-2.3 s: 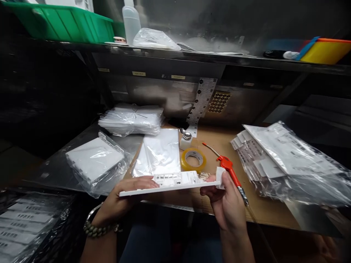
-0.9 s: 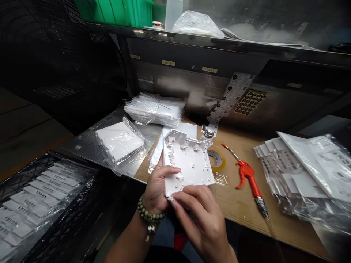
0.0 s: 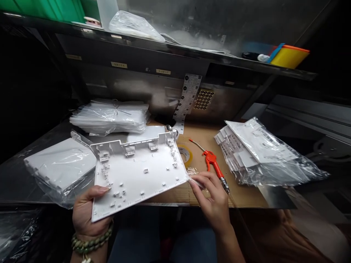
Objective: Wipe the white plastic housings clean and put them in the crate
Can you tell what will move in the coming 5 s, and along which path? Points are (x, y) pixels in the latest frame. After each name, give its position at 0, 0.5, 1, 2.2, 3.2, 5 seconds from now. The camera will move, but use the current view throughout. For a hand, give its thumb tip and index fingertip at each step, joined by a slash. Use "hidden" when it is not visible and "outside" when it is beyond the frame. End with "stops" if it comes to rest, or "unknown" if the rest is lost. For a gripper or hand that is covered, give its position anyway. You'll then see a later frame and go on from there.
white plastic housing: (140, 174) (133, 190) hidden (149, 195) (133, 190) hidden
small white wiping pad: (191, 179) (198, 171) (186, 160) (194, 145) (178, 156) (178, 156)
left hand: (107, 184)/(107, 164) (94, 203)/(100, 170) unknown
right hand: (192, 184)/(189, 179) (199, 173)/(196, 170) (191, 163)/(188, 158) (191, 148)/(193, 142) (209, 164)/(215, 161) unknown

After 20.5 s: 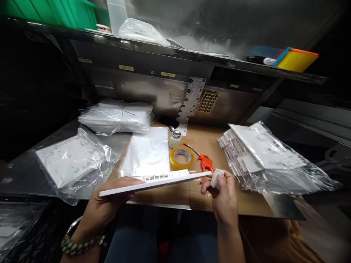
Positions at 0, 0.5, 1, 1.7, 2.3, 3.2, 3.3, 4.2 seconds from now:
white plastic housing: (156, 183) (172, 186) (171, 177) (155, 176) (153, 169) (149, 164) (148, 162) (156, 179)
small white wiping pad: (217, 178) (217, 176) (219, 176) (128, 219) (190, 185) (181, 190) (158, 202) (183, 170)
left hand: (133, 190)/(137, 184) (116, 202)/(138, 175) (135, 181)/(155, 164) (142, 172)/(139, 154) (126, 174)/(125, 157) (134, 170)/(129, 151) (140, 164)/(126, 145) (136, 183)/(128, 159)
right hand: (218, 174)/(214, 174) (221, 174)/(214, 183) (221, 174)/(223, 171) (139, 219)/(129, 216) (192, 189)/(193, 184) (184, 193)/(183, 187) (167, 204)/(161, 200) (183, 176)/(184, 169)

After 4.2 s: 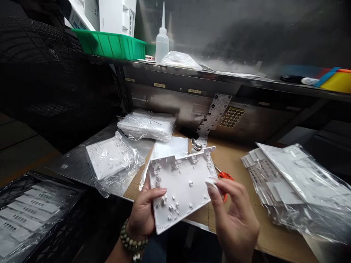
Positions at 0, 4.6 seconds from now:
white plastic housing: (181, 188) (138, 228)
small white wiping pad: (211, 185) (199, 173)
left hand: (165, 188)/(156, 164) (115, 211)/(124, 201)

